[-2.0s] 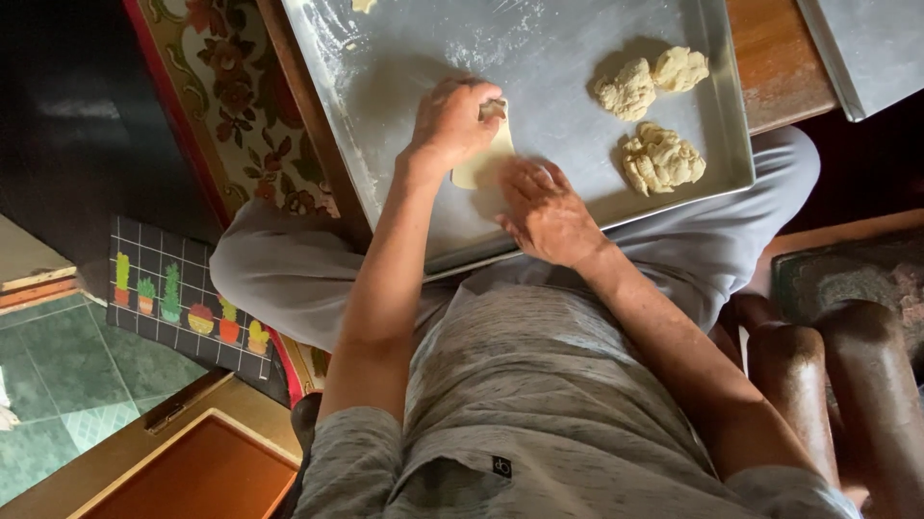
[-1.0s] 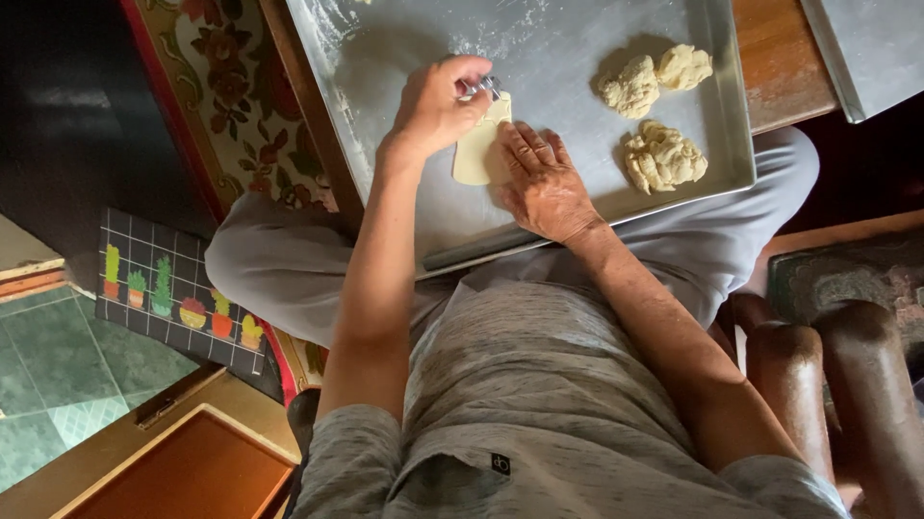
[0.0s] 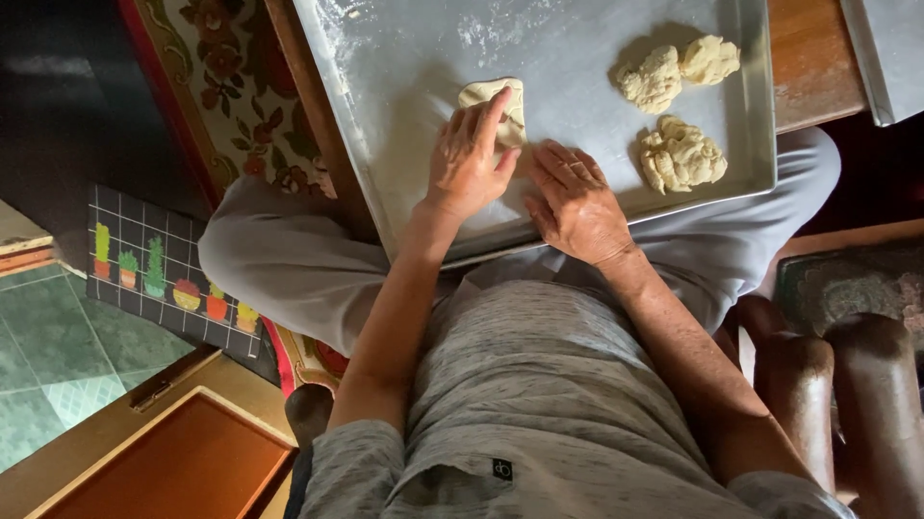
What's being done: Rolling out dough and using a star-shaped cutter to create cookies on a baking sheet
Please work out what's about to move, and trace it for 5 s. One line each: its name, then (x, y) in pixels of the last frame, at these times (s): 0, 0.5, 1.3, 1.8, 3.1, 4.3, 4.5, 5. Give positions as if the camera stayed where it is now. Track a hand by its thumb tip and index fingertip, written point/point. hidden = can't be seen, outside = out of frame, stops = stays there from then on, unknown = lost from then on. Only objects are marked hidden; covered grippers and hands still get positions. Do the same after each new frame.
left hand: (512, 148)/(505, 93) (508, 149)/(496, 127) (523, 137)/(497, 122) (520, 138)/(495, 123) (330, 33)/outside (512, 145)/(495, 129) (508, 145)/(495, 131) (490, 134)/(481, 117)
right hand: (528, 197)/(530, 159) (528, 193)/(529, 158) (529, 190)/(530, 158) (528, 188)/(531, 158) (438, 88)/(464, 21) (511, 202)/(513, 157) (516, 200)/(516, 159) (516, 202)/(519, 163)

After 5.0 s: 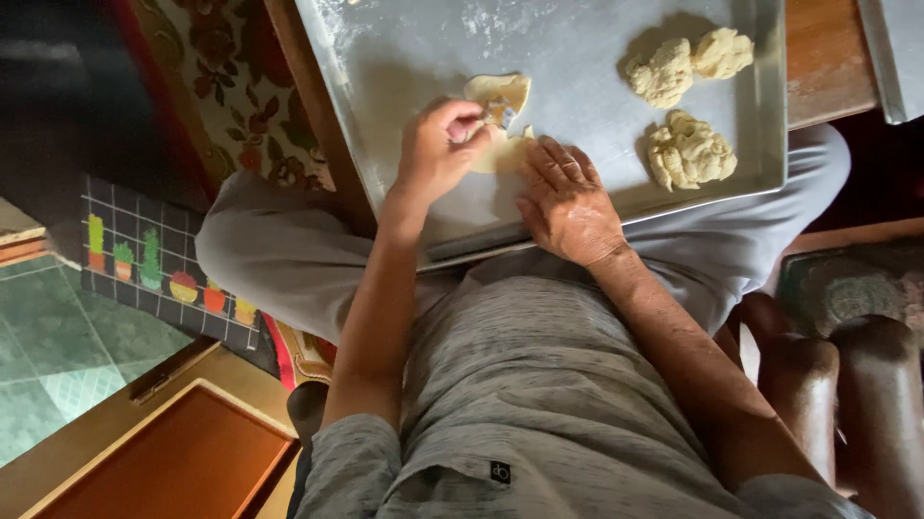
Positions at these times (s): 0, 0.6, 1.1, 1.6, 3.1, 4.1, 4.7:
star-shaped metal cookie cutter: (489, 120) (456, 136) (480, 127) (478, 124) (469, 117) stops
left hand: (492, 132)/(482, 115) (473, 142)/(461, 129) (487, 143)/(467, 131) (476, 142)/(452, 129) (439, 122)/(413, 75) (300, 39)/outside (310, 40)/outside
right hand: (518, 202)/(521, 162) (518, 200)/(523, 167) (519, 199)/(522, 168) (517, 194)/(520, 164) (532, 177)/(531, 142) (483, 137)/(487, 111) (486, 133)/(484, 112)

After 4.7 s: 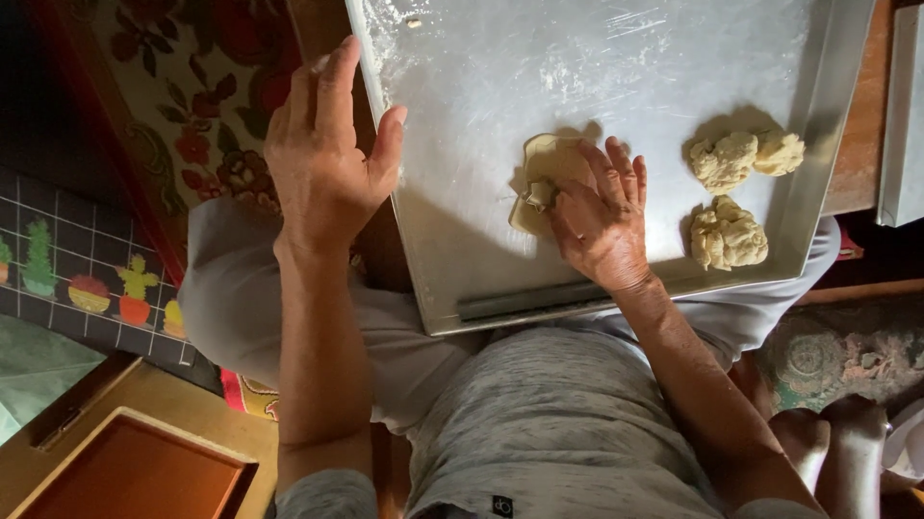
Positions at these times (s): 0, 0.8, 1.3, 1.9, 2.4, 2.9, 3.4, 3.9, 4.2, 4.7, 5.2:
left hand: (398, 105)/(352, 44) (455, 133)/(440, 90) (531, 214)/(539, 179) (536, 214)/(541, 188) (539, 214)/(541, 189) (545, 219)/(536, 185) (541, 213)/(534, 186) (542, 211)/(536, 179) (505, 196)/(484, 160) (404, 113)/(379, 86) (404, 114)/(378, 78)
right hand: (551, 204)/(554, 183) (620, 238)/(633, 201) (640, 251)/(660, 225) (641, 253)/(662, 227) (639, 253)/(658, 228) (634, 249)/(649, 221) (625, 244)/(635, 220) (626, 241)/(636, 218) (624, 240)/(635, 216) (577, 228)/(590, 197) (551, 155)/(569, 94)

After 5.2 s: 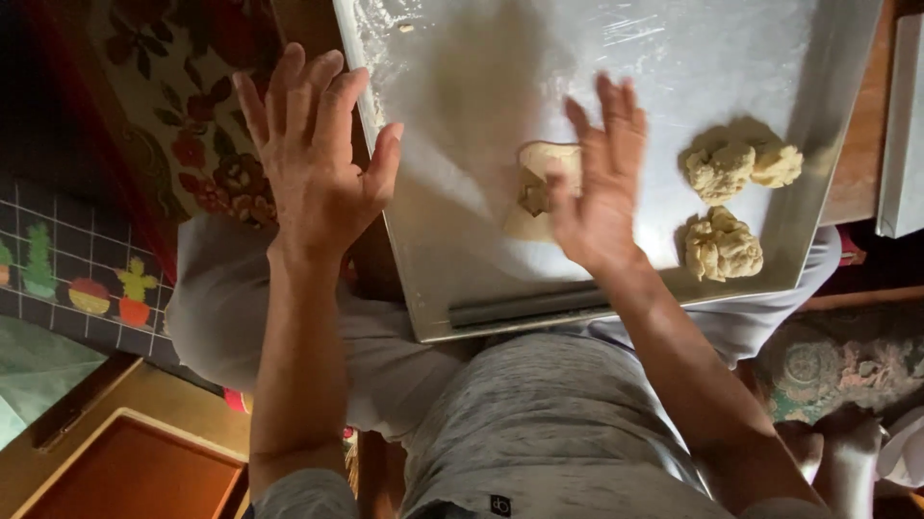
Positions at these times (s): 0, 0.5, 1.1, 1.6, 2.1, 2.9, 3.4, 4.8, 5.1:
star-shaped metal cookie cutter: (536, 198) (536, 198) (536, 198) (537, 196) (537, 198) (525, 231) stops
left hand: (393, 120)/(366, 83) (407, 120)/(362, 67) (452, 186)/(423, 142) (530, 223)/(538, 181) (533, 214)/(541, 187) (530, 247)/(537, 220) (537, 252)/(541, 224) (509, 240)/(506, 243) (511, 240)/(506, 246)
right hand: (545, 162)/(563, 100) (451, 163)/(483, 80) (577, 155)/(602, 78) (633, 290)/(660, 241) (637, 288)/(663, 240) (628, 286)/(660, 243) (621, 284)/(656, 244) (618, 277)/(649, 245) (617, 276)/(649, 243)

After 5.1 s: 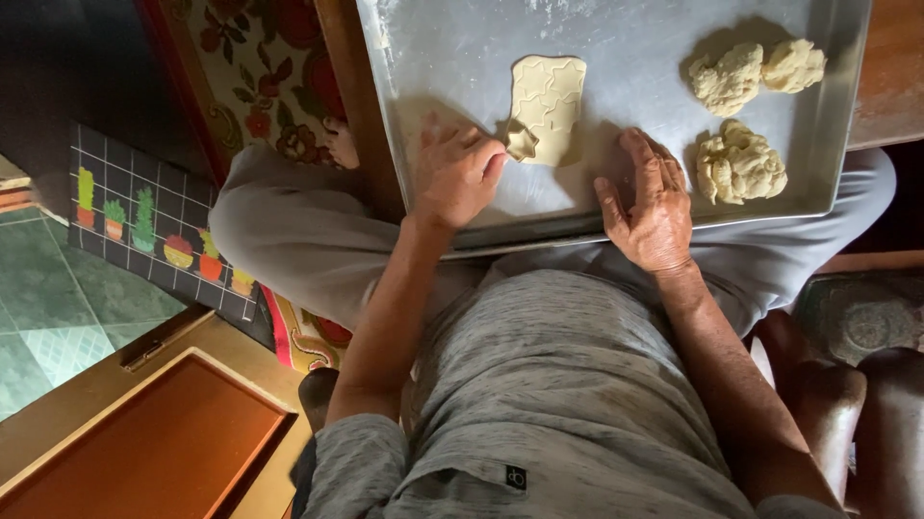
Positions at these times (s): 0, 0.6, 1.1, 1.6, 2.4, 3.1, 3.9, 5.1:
star-shaped metal cookie cutter: (521, 141) (521, 141) (521, 141) (521, 141) (518, 144) (517, 143) (547, 149) hidden
left hand: (500, 152)/(494, 156) (393, 80)/(388, 66) (402, 57)/(386, 32) (506, 163)/(495, 128) (510, 162)/(516, 146) (513, 161)/(516, 139) (546, 170)/(553, 137) (417, 121)/(388, 79)
right hand: (601, 177)/(626, 133) (442, 121)/(455, 43) (439, 123)/(450, 47) (597, 137)/(627, 71) (619, 177)/(657, 131) (617, 179)/(655, 130) (612, 179)/(643, 132) (472, 125)/(495, 45)

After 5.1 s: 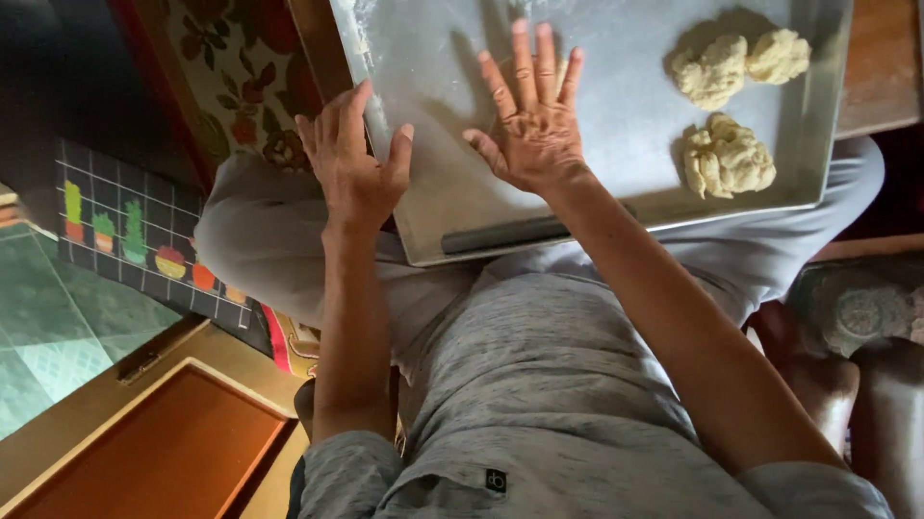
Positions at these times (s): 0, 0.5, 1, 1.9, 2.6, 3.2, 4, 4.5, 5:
star-shaped metal cookie cutter: hidden hidden hidden (539, 146) (540, 147) (514, 157) (490, 151) hidden hidden
left hand: (403, 130)/(371, 88) (410, 107)/(365, 59) (489, 173)/(470, 129) (539, 166)/(534, 136) (538, 167)/(531, 142) (531, 169)/(528, 145) (511, 193)/(501, 164) (528, 194)/(524, 169) (541, 204)/(535, 165)
right hand: (459, 131)/(479, 49) (456, 128)/(478, 44) (526, 114)/(539, 36) (594, 181)/(602, 152) (561, 203)/(563, 166) (567, 198)/(570, 164) (558, 166)/(556, 149) (554, 165)/(561, 146) (566, 155)/(572, 131)

